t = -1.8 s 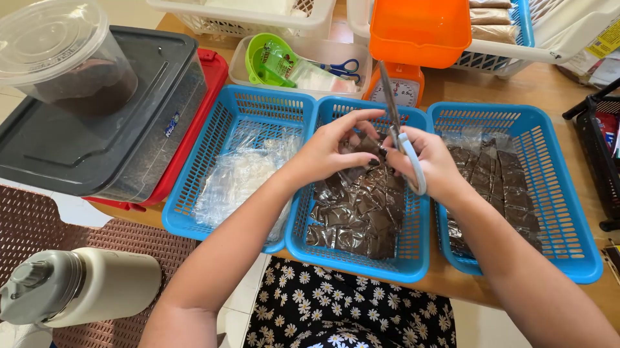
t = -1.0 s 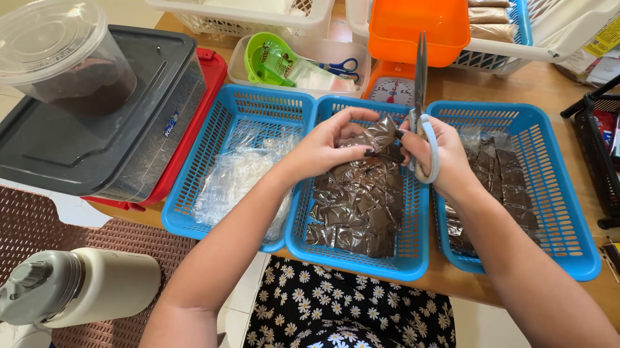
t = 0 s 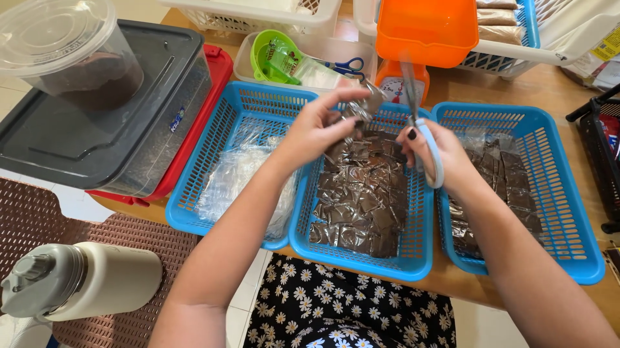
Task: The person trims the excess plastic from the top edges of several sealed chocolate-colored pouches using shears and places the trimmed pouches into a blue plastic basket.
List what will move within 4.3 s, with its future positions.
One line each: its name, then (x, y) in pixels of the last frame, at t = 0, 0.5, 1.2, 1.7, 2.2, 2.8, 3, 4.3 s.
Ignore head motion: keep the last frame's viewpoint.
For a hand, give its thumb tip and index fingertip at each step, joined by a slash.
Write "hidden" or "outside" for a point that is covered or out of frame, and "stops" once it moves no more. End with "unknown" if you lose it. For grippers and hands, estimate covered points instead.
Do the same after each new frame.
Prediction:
scissors with light blue handles: (416, 120) (392, 150) (393, 150) (392, 150) (392, 150) (392, 151) (392, 151) (388, 155)
strip of sealed brown pouches: (355, 114) (355, 112) (356, 113) (357, 115) (358, 116) (358, 114) (356, 114) (364, 132)
left hand: (357, 122)/(370, 89) (353, 123)/(361, 90) (353, 126)/(363, 94) (355, 127)/(367, 95) (356, 128)/(368, 94) (360, 129)/(367, 94) (360, 125)/(367, 95) (370, 141)/(380, 105)
right hand: (409, 129)/(401, 142) (388, 159)/(400, 177) (389, 160)/(403, 178) (389, 160)/(400, 177) (391, 160)/(400, 177) (390, 163)/(401, 180) (390, 163)/(403, 179) (387, 165)/(394, 179)

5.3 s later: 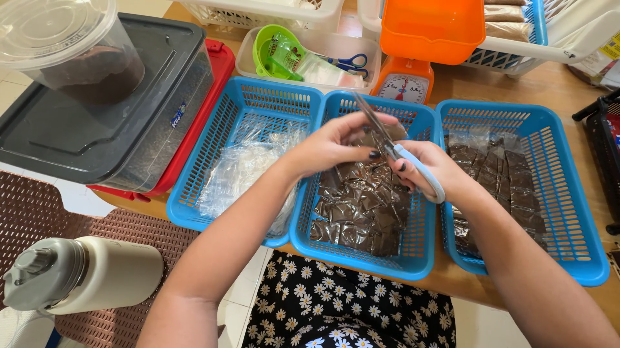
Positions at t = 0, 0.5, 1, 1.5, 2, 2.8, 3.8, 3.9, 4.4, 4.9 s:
scissors with light blue handles: (392, 148) (409, 128) (427, 114) (429, 115) (391, 149) (392, 150) (394, 150) (394, 150) (392, 150) (396, 153)
strip of sealed brown pouches: (373, 136) (373, 143) (383, 141) (383, 139) (352, 95) (364, 115) stops
left hand: (378, 155)/(396, 122) (377, 149)/(387, 91) (378, 150)/(392, 121) (374, 148)/(387, 135) (353, 108)/(356, 80) (360, 130)/(368, 101) (359, 128)/(367, 97) (360, 129)/(368, 97) (362, 128)/(370, 95) (358, 130)/(367, 100)
right hand: (390, 159)/(401, 175) (399, 142)/(395, 151) (410, 134)/(411, 137) (410, 132)/(410, 136) (386, 157)/(393, 175) (391, 159)/(399, 176) (395, 156)/(402, 176) (395, 156)/(404, 179) (391, 160)/(407, 179) (396, 161)/(403, 178)

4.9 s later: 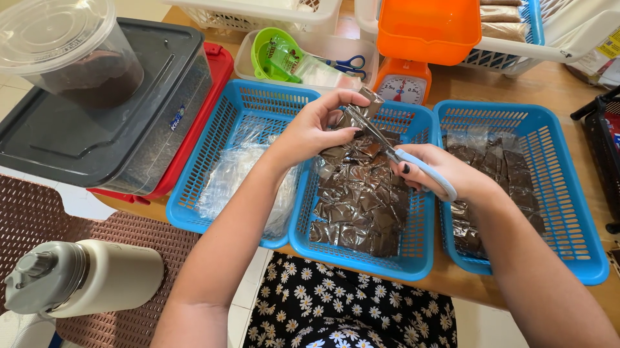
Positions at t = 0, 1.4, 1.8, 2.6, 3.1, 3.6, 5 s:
scissors with light blue handles: (394, 153) (392, 153) (392, 154) (390, 154) (389, 154) (409, 128) (414, 120)
strip of sealed brown pouches: (358, 114) (363, 124) (365, 126) (371, 132) (375, 135) (372, 144) (363, 102)
left hand: (356, 131)/(364, 101) (361, 141)/(372, 108) (365, 142)/(374, 106) (369, 148)/(380, 109) (373, 153)/(385, 113) (374, 153)/(388, 99) (357, 123)/(365, 98)
right hand: (394, 162)/(401, 178) (392, 165)/(408, 180) (391, 168)/(404, 181) (390, 166)/(401, 181) (390, 166)/(400, 180) (396, 144)/(396, 151) (408, 128)/(400, 143)

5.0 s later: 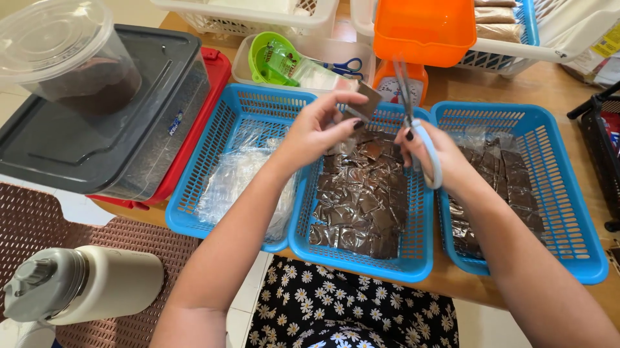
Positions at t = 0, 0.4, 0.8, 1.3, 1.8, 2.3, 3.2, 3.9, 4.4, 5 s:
scissors with light blue handles: (411, 122) (389, 149) (390, 153) (389, 153) (389, 153) (389, 154) (389, 155) (388, 155) (387, 155) (405, 132)
strip of sealed brown pouches: (360, 104) (353, 94) (362, 112) (364, 114) (364, 115) (366, 117) (369, 125) (372, 130) (377, 135) (370, 144)
left hand: (354, 125)/(362, 100) (345, 116)/(353, 88) (347, 132)/(361, 105) (348, 134)/(363, 106) (347, 135)/(361, 109) (351, 137)/(365, 107) (362, 142)/(373, 110) (366, 148)/(380, 114) (369, 153)/(381, 120) (372, 152)/(382, 109)
right hand: (405, 130)/(398, 144) (387, 161)/(393, 176) (385, 163)/(399, 177) (387, 166)/(402, 180) (389, 165)/(405, 179) (389, 166)/(402, 181) (389, 167)/(400, 181) (386, 172)/(399, 183) (385, 169)/(397, 183) (392, 147)/(391, 151)

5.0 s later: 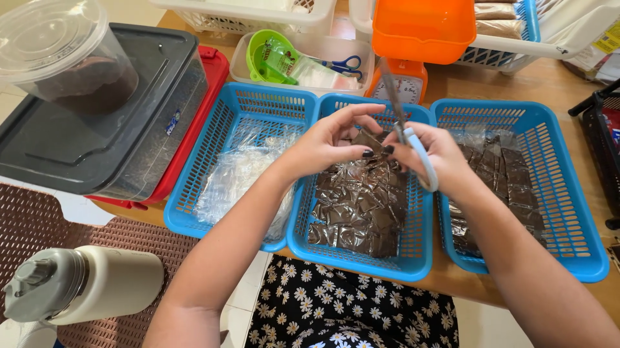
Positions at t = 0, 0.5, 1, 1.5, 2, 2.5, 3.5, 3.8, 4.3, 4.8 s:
scissors with light blue handles: (404, 130) (416, 119) (418, 119) (435, 109) (390, 142) (388, 149) stops
strip of sealed brown pouches: (369, 143) (381, 133) (382, 132) (382, 120) (352, 86) (363, 99) (367, 105) (371, 112) (374, 114) (375, 118)
left hand: (370, 151)/(381, 108) (370, 145)/(382, 109) (363, 141)/(377, 106) (358, 135)/(375, 124) (338, 107)/(344, 88) (353, 123)/(357, 97) (357, 129)/(360, 101) (359, 135)/(363, 107) (366, 136)/(367, 104) (366, 135)/(369, 106)
right hand: (391, 146)/(390, 150) (397, 140)/(398, 137) (399, 141)/(400, 133) (408, 128)/(409, 126) (386, 150)/(387, 166) (383, 164)/(392, 175) (385, 165)/(403, 179) stops

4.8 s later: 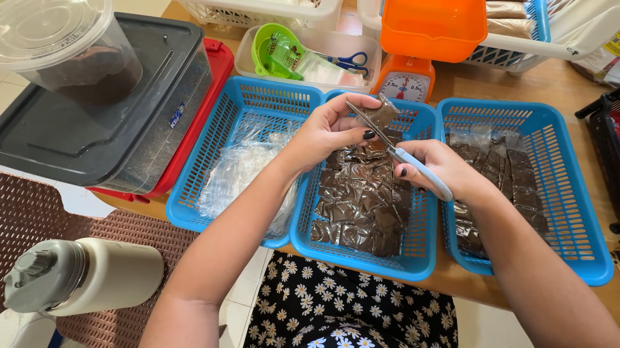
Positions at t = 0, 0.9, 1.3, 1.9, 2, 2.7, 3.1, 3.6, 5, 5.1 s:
scissors with light blue handles: (394, 151) (390, 152) (406, 144) (461, 71) (504, 59) (520, 120) (532, 127) (446, 110) (452, 96) (436, 111)
strip of sealed brown pouches: (383, 115) (388, 124) (384, 131) hidden hidden hidden hidden hidden hidden hidden
strip of sealed brown pouches: hidden hidden hidden hidden hidden (404, 155) (413, 155) (398, 132) (385, 131) (372, 120)
left hand: (374, 133)/(377, 103) (378, 143)/(384, 111) (372, 149)/(385, 117) (311, 130)/(329, 119) (280, 139)/(292, 130) (395, 146)/(405, 151) (395, 152)/(402, 150) (384, 142)/(406, 111) (377, 141)/(392, 123) (365, 130)/(379, 108)
right hand: (391, 168)/(407, 177) (389, 163)/(397, 178) (411, 156)/(399, 166) (452, 81)/(438, 93) (501, 64)/(477, 74) (514, 142)/(487, 146) (523, 142)/(499, 151) (419, 127)/(410, 127) (417, 120)/(423, 114) (429, 117)/(413, 134)

